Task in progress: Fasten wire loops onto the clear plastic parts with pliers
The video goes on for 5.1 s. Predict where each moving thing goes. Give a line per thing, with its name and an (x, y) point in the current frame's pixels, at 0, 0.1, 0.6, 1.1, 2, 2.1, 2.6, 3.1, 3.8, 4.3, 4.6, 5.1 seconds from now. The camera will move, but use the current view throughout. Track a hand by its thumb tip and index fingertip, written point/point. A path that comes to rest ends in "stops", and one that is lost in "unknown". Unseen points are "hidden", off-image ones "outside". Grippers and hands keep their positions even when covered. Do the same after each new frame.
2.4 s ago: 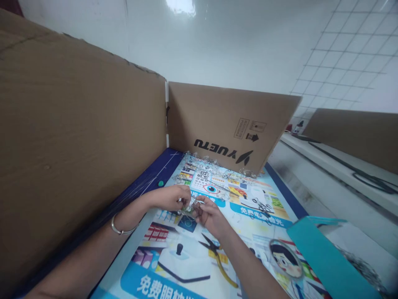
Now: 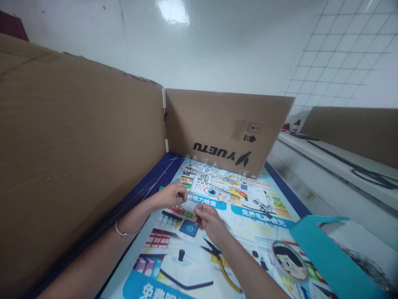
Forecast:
left hand: (180, 200)/(184, 203) (179, 200)/(184, 205) (180, 207)/(186, 214) (182, 208)/(190, 215) (183, 210)/(189, 213) (183, 211)/(189, 213) (180, 208)/(186, 212) (185, 210)/(193, 208) (185, 207)/(194, 204) (187, 208)/(194, 206) (186, 210)/(194, 208) (186, 211)/(195, 210)
right hand: (196, 210)/(197, 212) (199, 208)/(200, 208) (193, 219)/(194, 198) (189, 217)/(193, 197) (194, 215)/(193, 201) (193, 215)/(193, 201) (192, 215)/(192, 200) (194, 212)/(193, 200) (197, 214)/(193, 202) (198, 212)/(194, 208) (198, 212)/(195, 211) (198, 212)/(197, 211)

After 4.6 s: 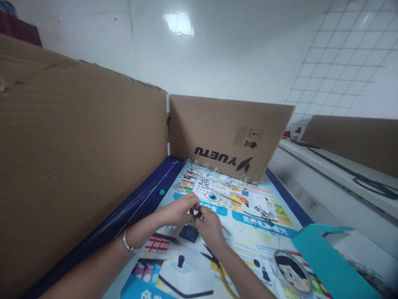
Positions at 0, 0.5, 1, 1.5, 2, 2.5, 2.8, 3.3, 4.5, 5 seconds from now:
right hand: (199, 217)/(196, 215) (199, 216)/(198, 216) (197, 216)/(196, 213) (198, 216)/(196, 211) (200, 215)/(199, 209) stops

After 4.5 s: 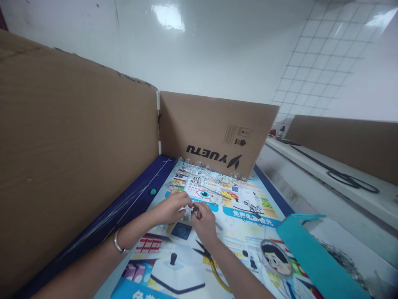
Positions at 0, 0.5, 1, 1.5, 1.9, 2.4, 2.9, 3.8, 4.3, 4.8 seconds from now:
left hand: (181, 209)/(191, 208) (184, 207)/(190, 209) (183, 207)/(187, 206) (182, 209)/(188, 205) (185, 210)/(190, 196) (184, 210)/(191, 205) (182, 210)/(190, 207) stops

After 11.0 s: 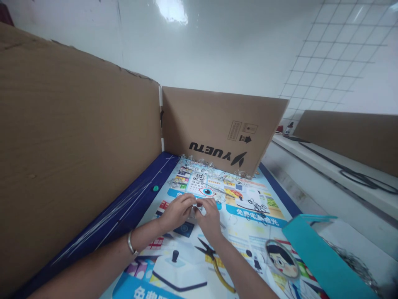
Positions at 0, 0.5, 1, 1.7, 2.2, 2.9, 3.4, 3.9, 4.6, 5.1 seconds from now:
left hand: (189, 207)/(198, 205) (190, 208)/(199, 207) (187, 206)/(194, 206) (185, 203)/(190, 202) (188, 206)/(193, 210) (188, 207)/(192, 212) (185, 209)/(187, 212) (183, 204)/(186, 206) (186, 208)/(189, 210) (185, 208)/(187, 207)
right hand: (199, 207)/(195, 204) (199, 208)/(194, 203) (198, 206)/(197, 202) (200, 202)/(201, 194) (201, 200)/(198, 197) (200, 208)/(198, 200) (200, 208)/(198, 200) (195, 210)/(196, 196) (194, 207)/(195, 201) (195, 208)/(196, 201)

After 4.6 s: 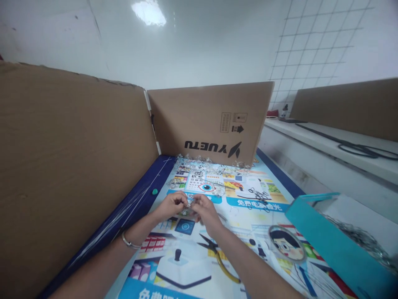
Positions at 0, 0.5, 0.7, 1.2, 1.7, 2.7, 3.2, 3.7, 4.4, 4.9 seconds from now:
clear plastic parts linked with wire loops: (189, 206) (188, 206) (188, 205) (186, 203) (177, 191) (204, 190) (208, 190) (206, 190) (204, 191) (197, 195)
left hand: (184, 206)/(187, 208) (183, 207)/(185, 206) (182, 207)/(182, 206) (177, 202)/(182, 204) (162, 190)/(169, 193) (180, 200)/(185, 203) (188, 193)/(193, 193) (186, 195)/(191, 189) (185, 194)/(190, 190) (184, 195)/(190, 193)
right hand: (191, 204)/(192, 199) (192, 205)/(193, 198) (192, 207)/(193, 198) (191, 208)/(194, 194) (200, 200)/(200, 194) (228, 188)/(225, 186) (226, 191)/(224, 187) (224, 190)/(224, 186) (220, 191)/(220, 189) (206, 197)/(205, 195)

